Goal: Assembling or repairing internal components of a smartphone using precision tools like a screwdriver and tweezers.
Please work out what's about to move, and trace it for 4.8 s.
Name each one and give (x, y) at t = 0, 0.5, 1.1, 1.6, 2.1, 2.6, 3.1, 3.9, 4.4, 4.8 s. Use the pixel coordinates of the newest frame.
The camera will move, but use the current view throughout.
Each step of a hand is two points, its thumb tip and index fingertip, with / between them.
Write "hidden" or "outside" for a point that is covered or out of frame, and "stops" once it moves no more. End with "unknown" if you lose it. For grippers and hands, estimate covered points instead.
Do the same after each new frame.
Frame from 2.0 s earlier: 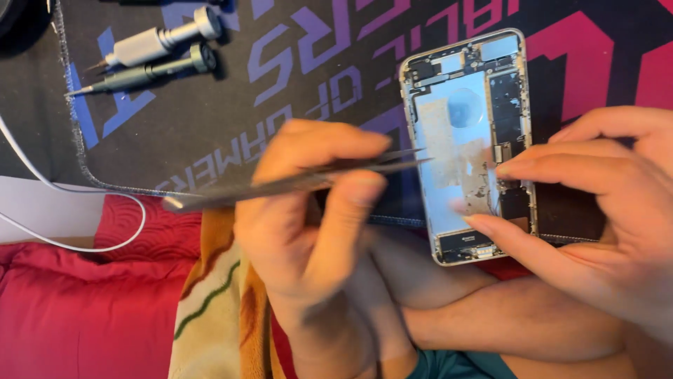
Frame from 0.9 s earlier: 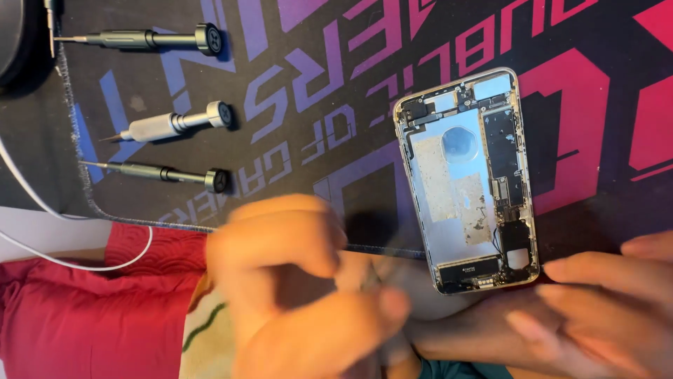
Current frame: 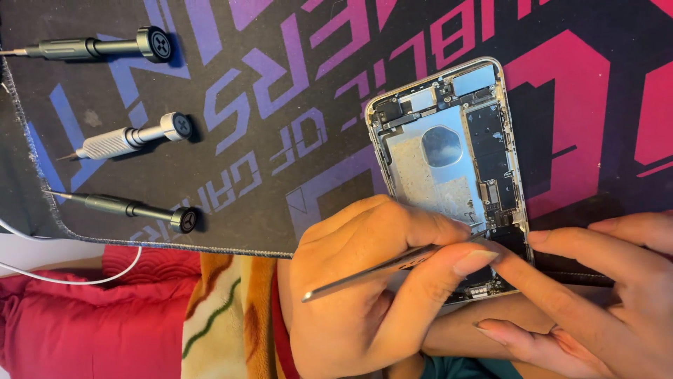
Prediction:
metal tweezers: (389, 267) (163, 215) (415, 332) (496, 311) (498, 313) (494, 296) (490, 274) (508, 275) (492, 289) (507, 289)
opened smartphone housing: (450, 179) (422, 217) (528, 150) (520, 158) (528, 161) (462, 164) (437, 174) (449, 173) stops
slim dark gray screwdriver: (128, 207) (118, 201) (57, 60) stops
left hand: (466, 256)/(464, 248) (182, 220)/(152, 194) (434, 227)/(420, 199) (513, 248)/(504, 215) (509, 267)/(513, 218) (501, 261)/(491, 202) (526, 291)/(466, 220) (537, 264)/(481, 216) (497, 253)/(482, 205) (502, 231)/(491, 208)
right hand: (488, 330)/(498, 254) (494, 301)/(497, 218) (482, 323)/(486, 241) (459, 322)/(491, 245) (461, 321)/(491, 247) (497, 322)/(498, 244) (492, 325)/(516, 265) (500, 324)/(529, 268) (488, 317)/(503, 241) (488, 309)/(506, 244)

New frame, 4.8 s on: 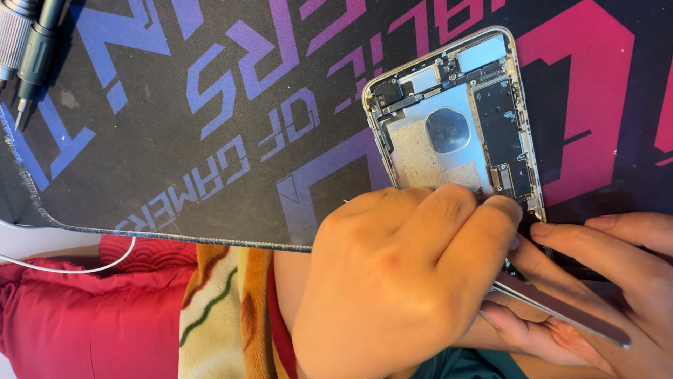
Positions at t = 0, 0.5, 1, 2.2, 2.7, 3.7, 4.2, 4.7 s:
metal tweezers: (515, 290) (518, 284) hidden hidden hidden hidden (466, 297) (483, 292)
opened smartphone housing: (454, 160) (449, 160) (455, 160) (456, 175) (455, 176) (453, 176) (455, 169) (451, 177)
left hand: (511, 227)/(500, 202) (513, 226)/(497, 207) (454, 280)/(485, 227) (557, 209)/(526, 247) (534, 199)/(509, 249) (571, 214)/(535, 208) (548, 231)/(527, 220) (572, 227)/(537, 225)
right hand: (491, 307)/(513, 240) (489, 316)/(517, 246) (492, 310)/(514, 231) (508, 315)/(516, 225) (505, 308)/(513, 226) (496, 310)/(524, 247) (489, 301)/(527, 246) (497, 309)/(519, 253)

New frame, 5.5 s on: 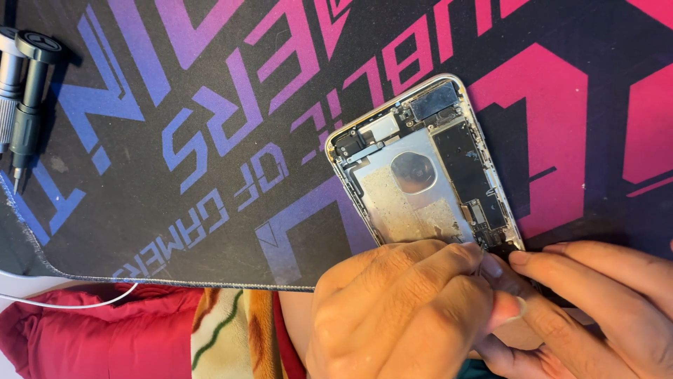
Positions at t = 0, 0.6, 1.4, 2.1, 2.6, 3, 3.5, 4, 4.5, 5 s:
metal tweezers: (434, 362) (434, 368) (319, 373) (441, 323) (461, 316) (452, 314) (440, 317) (449, 309) (361, 360) (179, 199)
opened smartphone housing: (429, 204) (424, 206) (427, 189) (419, 202) (421, 204) (416, 202) (415, 196) (419, 192) (439, 193) (458, 194)
left hand: (515, 296)/(485, 285) (515, 301)/(482, 286) (374, 373)/(409, 324) (446, 277)/(459, 206) (499, 312)/(469, 213) (450, 257)/(462, 203) (451, 257)/(462, 202) (463, 249)/(467, 206) (384, 309)/(387, 239) (234, 196)/(154, 153)
right hand: (478, 317)/(500, 282) (475, 333)/(494, 280) (492, 337)/(518, 260) (499, 342)/(487, 237) (471, 338)/(489, 239) (462, 328)/(478, 230) (460, 339)/(520, 270) (456, 330)/(523, 273) (443, 335)/(542, 262) (430, 309)/(559, 230)

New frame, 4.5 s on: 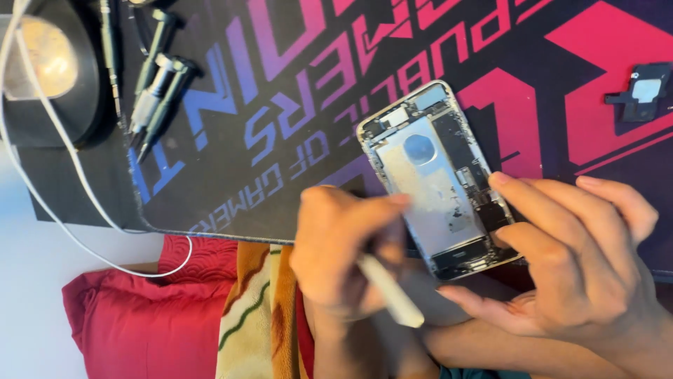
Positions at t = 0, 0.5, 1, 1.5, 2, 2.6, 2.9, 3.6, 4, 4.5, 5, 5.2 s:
metal tweezers: (373, 272) (276, 159) (258, 170) stops
opened smartphone housing: (437, 181) (452, 183) (459, 202) (475, 195) (460, 188) (455, 185) (460, 187) (464, 189) (467, 194) (452, 200) (443, 206) (443, 219)
black phone battery: hidden hidden outside (437, 48) (456, 216) (458, 207) (464, 206) (471, 206) (478, 218) (449, 223) (443, 225) (448, 232)
left hand: (390, 231)/(395, 195) (294, 169)/(247, 139) outside (394, 70)/(393, 51) (466, 244)/(475, 225) (479, 226)/(489, 208) (480, 223)/(498, 192) (468, 221)/(491, 187) (468, 216)/(490, 194) (411, 264)/(413, 222) (469, 262)/(424, 196) (473, 264)/(435, 197)
right hand: (438, 289)/(513, 232) (431, 280)/(523, 206) (460, 276)/(540, 215) (479, 279)/(572, 210) (468, 272)/(547, 212) (473, 272)/(534, 210) (468, 277)/(541, 207) (473, 272)/(547, 211) (471, 275)/(541, 216) (463, 267)/(494, 206) (469, 271)/(504, 203) (465, 273)/(511, 212)

